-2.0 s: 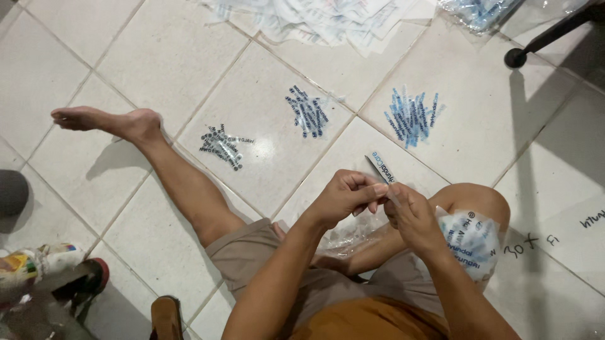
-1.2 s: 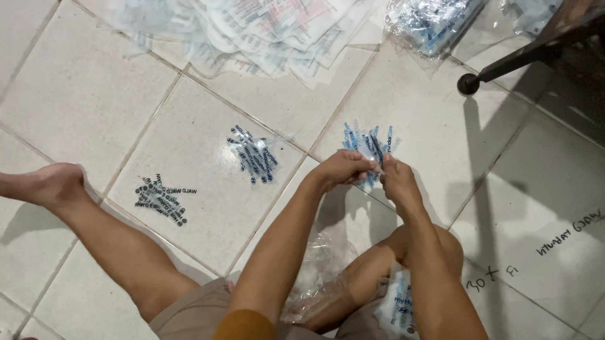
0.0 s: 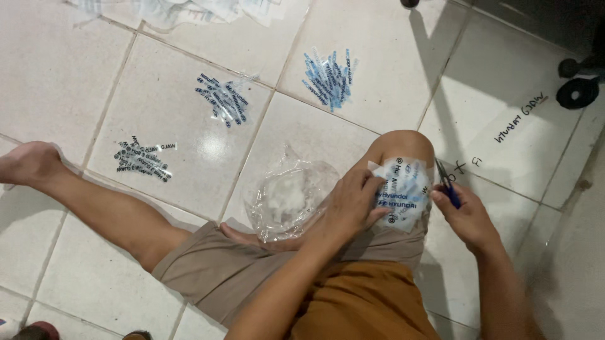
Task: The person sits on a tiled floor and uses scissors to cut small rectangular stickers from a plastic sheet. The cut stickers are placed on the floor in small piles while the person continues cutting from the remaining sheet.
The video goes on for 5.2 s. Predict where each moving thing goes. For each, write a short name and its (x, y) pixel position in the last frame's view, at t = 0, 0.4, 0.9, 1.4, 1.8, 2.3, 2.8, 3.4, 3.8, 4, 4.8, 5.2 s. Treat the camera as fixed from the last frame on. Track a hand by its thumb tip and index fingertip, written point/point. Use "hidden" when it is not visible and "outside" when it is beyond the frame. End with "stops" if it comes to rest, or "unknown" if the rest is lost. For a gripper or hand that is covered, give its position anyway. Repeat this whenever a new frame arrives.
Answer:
blue-handled snip scissors: (447, 184) (434, 189) (404, 153) (336, 210) (333, 202) (335, 201) (325, 207) (304, 219) (305, 208) (311, 208) (307, 228) (310, 230)
two-line Hyundai sticker sheet: hidden hidden (359, 186) (293, 185) (298, 188) (300, 189) (292, 200) (278, 220) (288, 221) (284, 225) (286, 241) (285, 244)
left hand: (388, 211)/(382, 181) (384, 205)/(385, 195) (350, 199)/(353, 200) (305, 195)/(304, 196) (309, 197)/(310, 197) (314, 196)/(307, 197) (303, 206)/(299, 207) (290, 228)/(285, 229) (297, 231)/(293, 232) (289, 233)/(287, 232) (290, 235)/(290, 240) (290, 239)/(286, 247)
right hand: (434, 192)/(431, 193) (421, 200)/(421, 195) (393, 164)/(385, 151) (346, 217)/(330, 231) (345, 210)/(329, 226) (347, 205)/(331, 226) (334, 209)/(322, 231) (312, 221)/(307, 241) (309, 208)/(307, 227) (301, 220)/(305, 225) (317, 220)/(324, 248) (320, 223)/(324, 249)

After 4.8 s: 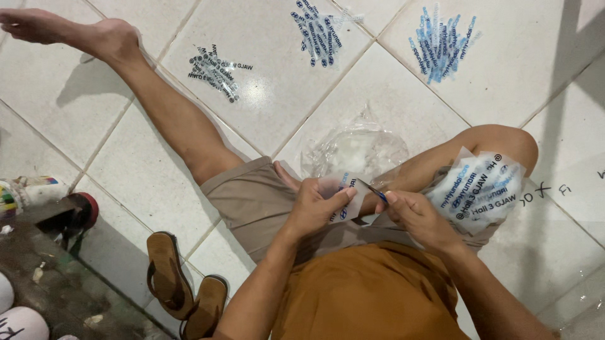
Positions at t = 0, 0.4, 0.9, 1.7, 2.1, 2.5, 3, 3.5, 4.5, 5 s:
blue-handled snip scissors: (373, 191) (374, 193) (372, 196) (361, 181) (376, 178) (377, 185) (368, 192) (367, 191) (353, 173) (367, 175)
two-line Hyundai sticker sheet: (344, 196) (344, 199) (343, 203) (350, 200) (348, 190) (338, 173) (338, 167) (338, 169) (342, 182) (344, 177)
left hand: (351, 191)/(348, 197) (351, 195)/(344, 202) (355, 204)/(346, 209) (364, 195)/(359, 198) (357, 179)/(353, 183) (347, 184)/(344, 187) (350, 180)/(347, 180) (352, 180)/(349, 179) (361, 195)/(356, 188) (351, 197)/(347, 192)
right hand: (388, 186)/(385, 216) (388, 190)/(382, 217) (386, 193)/(381, 218) (378, 192)/(364, 215) (366, 181)/(372, 195) (393, 178)/(363, 191) (380, 195)/(361, 211) (379, 194)/(365, 212) (362, 176)/(353, 202) (356, 180)/(355, 188)

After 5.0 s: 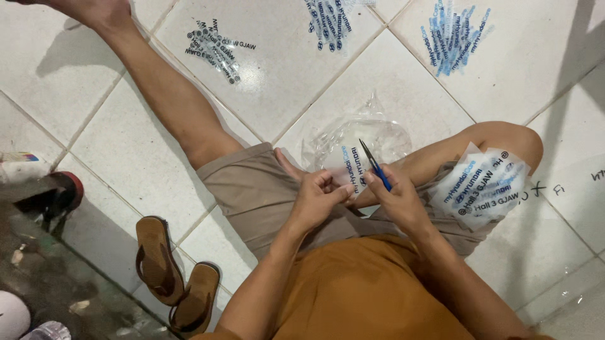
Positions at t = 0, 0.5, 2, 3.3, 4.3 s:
blue-handled snip scissors: (375, 166) (367, 188) (363, 174) (334, 6) (378, 102)
two-line Hyundai sticker sheet: (350, 167) (344, 157) (348, 165) (323, 18) (350, 54)
left hand: (356, 188)/(352, 183) (351, 175)/(344, 169) (352, 185)/(346, 182) (334, 40)/(329, 32) (363, 76)/(361, 68)
right hand: (364, 171)/(362, 179) (380, 191)/(366, 208) (375, 172)/(367, 199) (344, 8)/(335, 34) (399, 107)/(372, 126)

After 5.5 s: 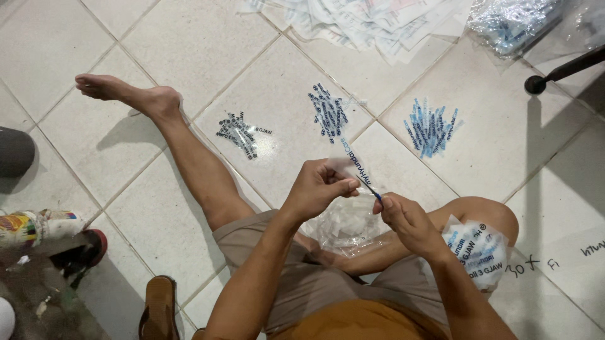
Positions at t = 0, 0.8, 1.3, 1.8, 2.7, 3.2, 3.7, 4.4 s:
blue-handled snip scissors: (372, 192) (376, 198) (375, 195) (387, 186) (440, 120) (489, 126) (566, 223) (543, 261)
two-line Hyundai sticker sheet: (351, 165) (359, 178) (364, 182) (382, 176) (435, 130) hidden hidden hidden
left hand: (356, 184)/(355, 176) (366, 199)/(366, 189) (375, 206)/(374, 190) (375, 176)/(376, 186) (435, 129)/(431, 133) (409, 145)/(406, 143) (382, 192)/(370, 190) (457, 231)/(447, 204)
right hand: (386, 193)/(383, 221) (389, 197)/(383, 227) (390, 198)/(380, 222) (401, 192)/(394, 216) (448, 126)/(435, 141) (499, 127)/(476, 142) (572, 222)/(540, 223) (531, 267)/(519, 272)

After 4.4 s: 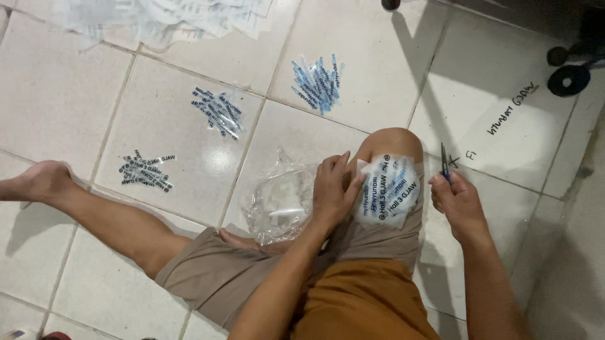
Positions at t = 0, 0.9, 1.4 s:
blue-handled snip scissors: (445, 165) (341, 179) (301, 184)
three-line Hyundai sticker sheet: (376, 192) (303, 196) (273, 210)
left hand: (363, 175)/(348, 153) (263, 200)/(259, 201) (274, 222)/(282, 228)
right hand: (438, 175)/(432, 183) (325, 196)/(328, 198) (293, 199)/(299, 209)

